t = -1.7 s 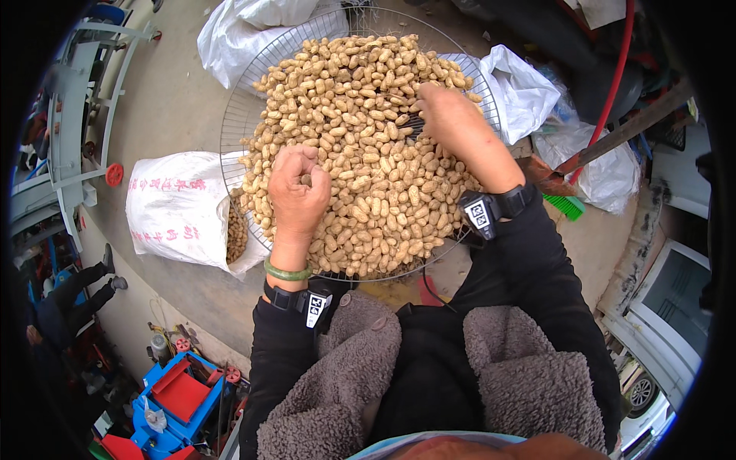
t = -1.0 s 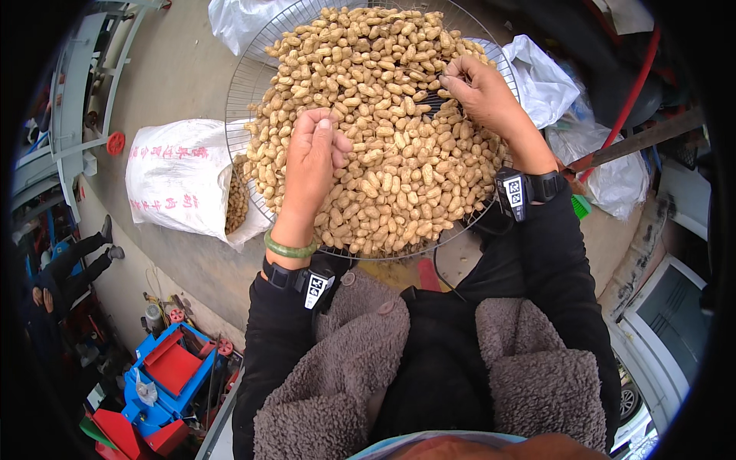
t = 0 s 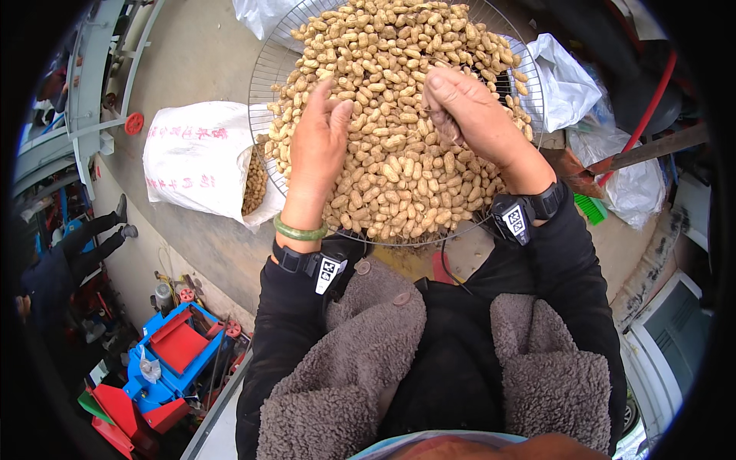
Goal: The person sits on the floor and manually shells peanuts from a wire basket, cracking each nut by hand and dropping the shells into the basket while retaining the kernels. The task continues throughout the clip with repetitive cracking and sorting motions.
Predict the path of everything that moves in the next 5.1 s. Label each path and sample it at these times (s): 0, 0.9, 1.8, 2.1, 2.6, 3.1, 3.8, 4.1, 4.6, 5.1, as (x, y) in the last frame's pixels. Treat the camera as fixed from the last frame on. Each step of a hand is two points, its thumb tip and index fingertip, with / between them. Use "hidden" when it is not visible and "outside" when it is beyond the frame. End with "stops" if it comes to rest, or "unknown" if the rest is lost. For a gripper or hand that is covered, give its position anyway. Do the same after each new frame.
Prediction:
thin dried peanut stems: (455, 136) (468, 146) (430, 170) (435, 181) (444, 218) hidden hidden hidden hidden hidden
left hand: (347, 102)/(333, 84) (352, 124)/(346, 102) (425, 190)/(417, 186) (429, 198)/(422, 194) (379, 154)/(372, 155) (333, 154)/(321, 145) (332, 136)/(328, 124) (336, 133)/(329, 126) (341, 133)/(335, 124) (343, 132)/(332, 122)
right hand: (422, 85)/(426, 111) (442, 98)/(453, 124) (443, 139)/(426, 148) (455, 130)/(434, 144) (426, 161)/(431, 196) (410, 237)/(405, 231) (394, 126)/(400, 119) (457, 110)/(464, 104) (404, 110)/(398, 82) (396, 167)/(376, 148)

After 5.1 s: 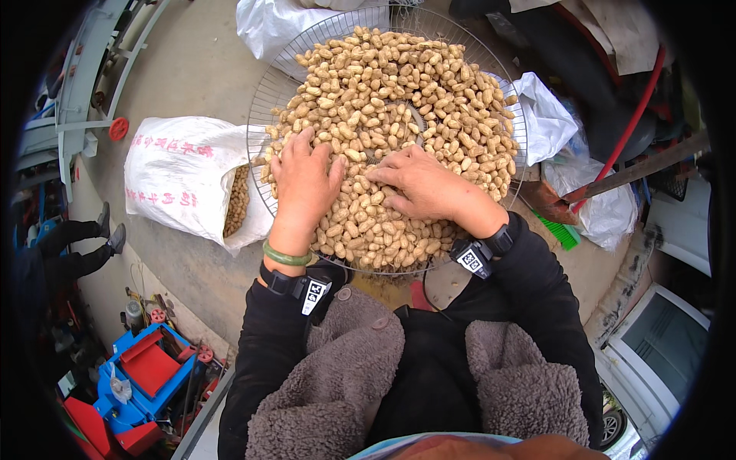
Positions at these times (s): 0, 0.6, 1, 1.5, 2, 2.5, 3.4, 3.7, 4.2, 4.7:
left hand: (337, 161)/(327, 150) (345, 173)/(330, 161) (289, 157)/(260, 135) (280, 164)/(250, 148) (292, 154)/(270, 129) (333, 162)/(325, 141) (348, 168)/(342, 154) (361, 169)/(356, 160) (377, 191)/(372, 182) (371, 192)/(367, 182)
right hand: (388, 197)/(368, 178) (419, 126)/(418, 114) (437, 61)/(460, 42) (371, 114)/(356, 74) (412, 170)/(404, 166) (345, 103)/(331, 70) (414, 106)/(423, 105) (414, 156)/(406, 145) (408, 166)/(385, 141) (407, 183)/(409, 178)

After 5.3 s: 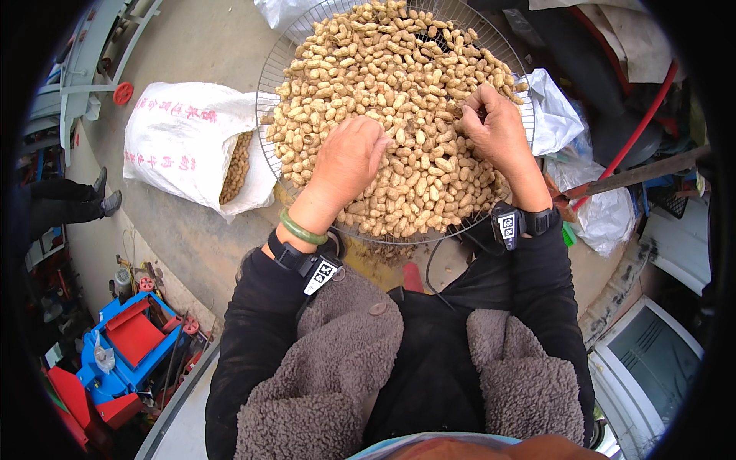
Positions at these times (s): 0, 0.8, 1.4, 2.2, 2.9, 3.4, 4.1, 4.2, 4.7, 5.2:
small bunch of peanuts: hidden (418, 123) (400, 132) (394, 133) (385, 149) (373, 146) (350, 140) (358, 146) (375, 151) (368, 135)
left hand: (387, 143)/(376, 139) (407, 139)/(400, 116) (424, 145)/(417, 119) (411, 134)/(414, 121) (379, 116)/(395, 128) (361, 104)/(365, 130) (352, 100)/(355, 117) (362, 109)/(365, 125) (364, 108)/(380, 114) (391, 128)/(387, 127)
right hand: (463, 109)/(470, 109) (431, 110)/(432, 115) (418, 112)/(414, 119) (418, 126)/(416, 122) (398, 155)/(400, 133) (393, 146)/(388, 159) (396, 228)/(383, 205) (390, 176)/(389, 129) (399, 132)/(399, 134) (443, 94)/(441, 99)

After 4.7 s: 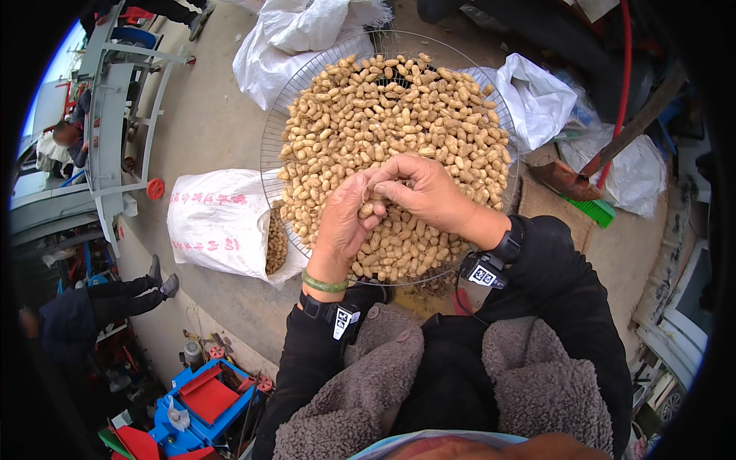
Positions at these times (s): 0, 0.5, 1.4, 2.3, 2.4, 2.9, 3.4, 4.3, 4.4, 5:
small bunch of peanuts: (370, 207) (358, 197) hidden hidden hidden hidden hidden hidden hidden hidden
left hand: (348, 173)/(365, 173) (375, 184)/(373, 184) (369, 181)/(365, 170) (363, 179)/(375, 155) (351, 173)/(361, 156) (343, 174)/(323, 154) (333, 185)/(327, 169) (365, 189)/(369, 177) (364, 194)/(357, 183) (364, 192)/(367, 179)
right hand: (380, 187)/(380, 189) (408, 136)/(408, 141) (451, 143)/(449, 139) (383, 166)/(384, 175) (385, 170)/(387, 178) (416, 251)/(411, 244) (406, 134)/(405, 136) (390, 182)/(388, 190) (405, 247)/(404, 251) (387, 187)/(377, 176)

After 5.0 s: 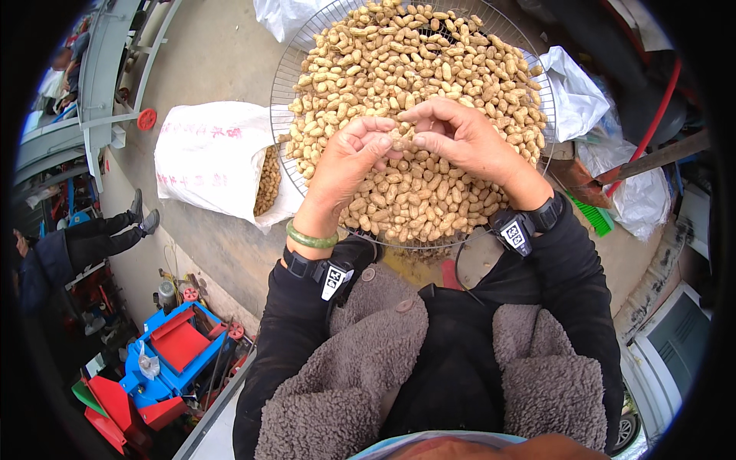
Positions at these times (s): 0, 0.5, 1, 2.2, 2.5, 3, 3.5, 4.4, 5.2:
peanut pod: (401, 135) (401, 162) (399, 242) (433, 255) (445, 239) hidden hidden hidden hidden
left hand: (388, 139)/(393, 127) (402, 158)/(407, 152) (383, 231)/(394, 232) (431, 253)/(439, 253) (442, 231)/(449, 235) (399, 185)/(384, 151) (360, 135)/(340, 123) (462, 167)/(465, 141) (350, 138)/(342, 129)
right hand: (418, 139)/(408, 125) (413, 165)/(407, 156) (417, 249)/(415, 245) (438, 262)/(435, 257) (450, 248)/(453, 244) (465, 214)/(463, 201) (421, 181)/(418, 162) (478, 88)/(468, 70) (439, 127)/(442, 117)

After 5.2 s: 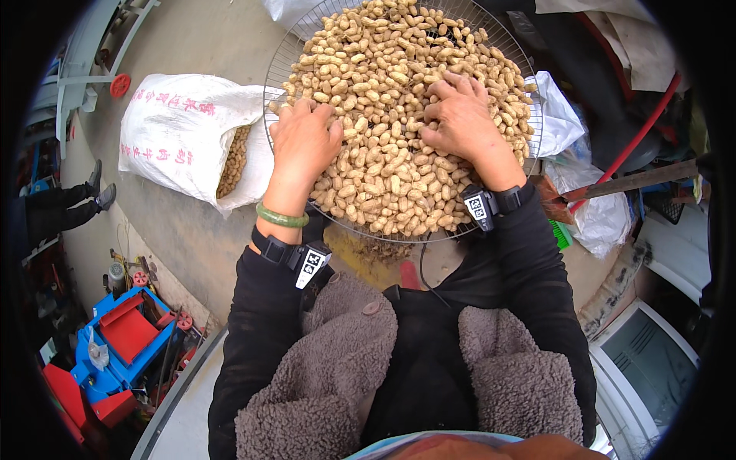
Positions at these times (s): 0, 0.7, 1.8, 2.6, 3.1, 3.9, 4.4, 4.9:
peanut pod: hidden hidden hidden hidden hidden (336, 151) (365, 137) hidden
left hand: (336, 124)/(328, 115) (412, 150)/(412, 131) (344, 112)/(335, 114) (339, 110)/(330, 121) (314, 185)/(306, 177) (335, 164)/(331, 157) (363, 152)/(357, 137) (344, 131)/(340, 115)
right hand: (426, 127)/(430, 118) (439, 92)/(431, 81) (386, 148)/(378, 142) (377, 181)/(368, 178) (345, 185)/(317, 168) (342, 151)/(349, 151) (369, 103)/(367, 114) (391, 93)/(378, 95)

